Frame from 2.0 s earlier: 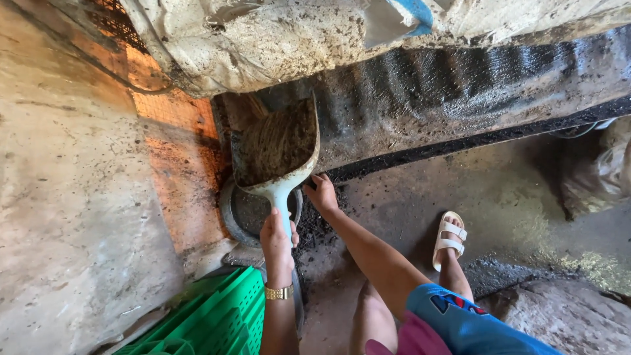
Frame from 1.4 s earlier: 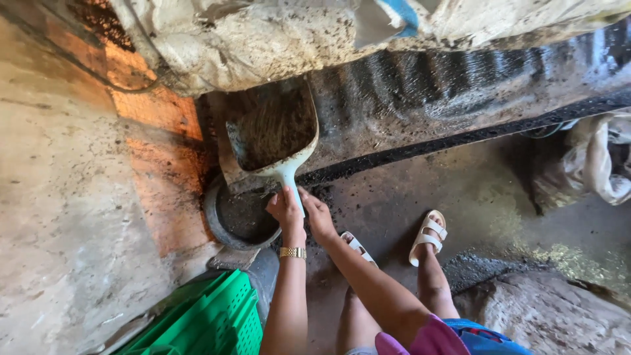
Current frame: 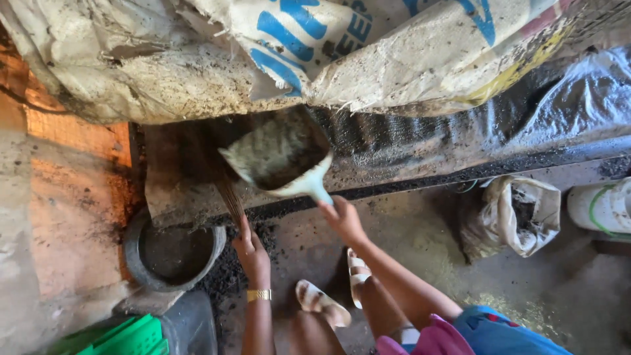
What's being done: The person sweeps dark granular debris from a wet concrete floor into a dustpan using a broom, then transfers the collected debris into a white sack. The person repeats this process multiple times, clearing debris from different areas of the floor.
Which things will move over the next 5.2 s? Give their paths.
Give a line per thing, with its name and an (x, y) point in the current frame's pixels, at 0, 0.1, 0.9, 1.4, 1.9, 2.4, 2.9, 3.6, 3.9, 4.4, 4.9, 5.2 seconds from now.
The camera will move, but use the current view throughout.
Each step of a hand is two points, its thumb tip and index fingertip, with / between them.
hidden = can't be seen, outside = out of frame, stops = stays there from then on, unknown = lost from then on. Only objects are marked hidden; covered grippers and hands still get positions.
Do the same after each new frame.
pale blue plastic dustpan: (281, 158) (309, 151) (362, 138) (358, 112) (332, 67) (331, 63) (321, 36) (334, 55) (330, 40) (336, 63) (342, 120) (339, 131)
brown stick hand broom: (229, 195) (229, 175) (235, 156) (245, 164) (244, 161) (245, 163) (244, 160) (248, 166) (246, 162) (246, 172) stops
left hand: (250, 235)/(242, 218) (249, 229)/(232, 214) (237, 209)/(225, 194) (245, 208)/(232, 196) (247, 207)/(233, 195) (249, 208)/(235, 196) (248, 210)/(234, 198) (252, 209)/(238, 198) (251, 210)/(236, 198) (249, 212)/(236, 201) (244, 216)/(233, 205) (244, 213)/(233, 202)
right hand: (319, 206)/(324, 206) (341, 203)/(348, 202) (391, 179)/(398, 167) (383, 135)/(389, 121) (342, 81)/(347, 68) (342, 80)/(346, 64) (333, 46)/(335, 56) (348, 74)/(352, 60) (349, 55)/(346, 53) (353, 88)/(358, 82) (357, 152)/(364, 141) (351, 158)/(357, 152)

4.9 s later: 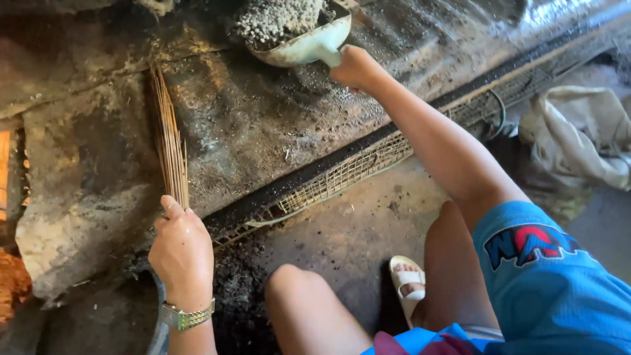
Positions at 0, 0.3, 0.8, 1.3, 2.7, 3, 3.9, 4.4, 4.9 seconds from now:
pale blue plastic dustpan: (299, 35) (298, 43) (309, 41) (318, 45) (348, 52) (350, 48) (342, 57) (344, 58) (394, 50)
brown stick hand broom: (170, 138) (173, 138) (177, 135) (179, 134) (265, 52) (269, 64) (282, 35) (290, 19) outside
left hand: (189, 212)/(164, 198) (188, 208)/(164, 194) (190, 205)/(167, 193) (190, 205)/(168, 194) (256, 100)/(232, 106) (257, 117)/(242, 95) (259, 81)/(255, 65) (257, 59)/(252, 48) (289, 27)/(284, 17)
right hand: (337, 75)/(341, 64) (331, 79)/(336, 75) (334, 81)/(335, 87) (344, 82)/(346, 80) (390, 93)/(390, 95) (393, 93)/(392, 94) (389, 104)/(393, 108) (380, 110)/(386, 109) (432, 119)/(435, 116)

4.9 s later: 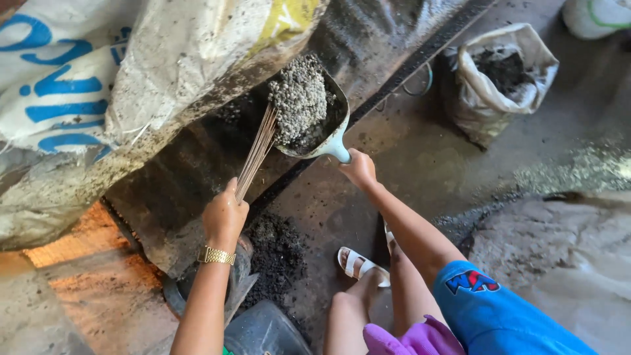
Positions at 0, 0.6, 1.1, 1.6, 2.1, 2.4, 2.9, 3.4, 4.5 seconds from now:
pale blue plastic dustpan: (310, 116) (420, 104) (533, 90) (529, 80) (522, 83) (536, 74) (542, 62) (547, 74) (556, 48)
brown stick hand broom: (257, 153) (363, 113) (489, 64) (516, 38) (516, 42) (522, 36) (530, 22) (541, 16) (538, 17)
left hand: (240, 204)/(235, 182) (323, 159)/(326, 135) (441, 86)/(451, 69) (480, 40)/(488, 34) (493, 43)/(492, 42) (499, 37)/(496, 36) (504, 31)/(504, 24) (515, 23)/(516, 17) (510, 28)/(512, 18)
right hand: (339, 166)/(344, 157) (430, 171)/(433, 165) (521, 153)/(521, 150) (515, 125)/(515, 127) (515, 115)/(514, 123) (531, 95)/(535, 105) (537, 78)/(533, 85) (551, 88)/(547, 95) (552, 71)/(553, 68)

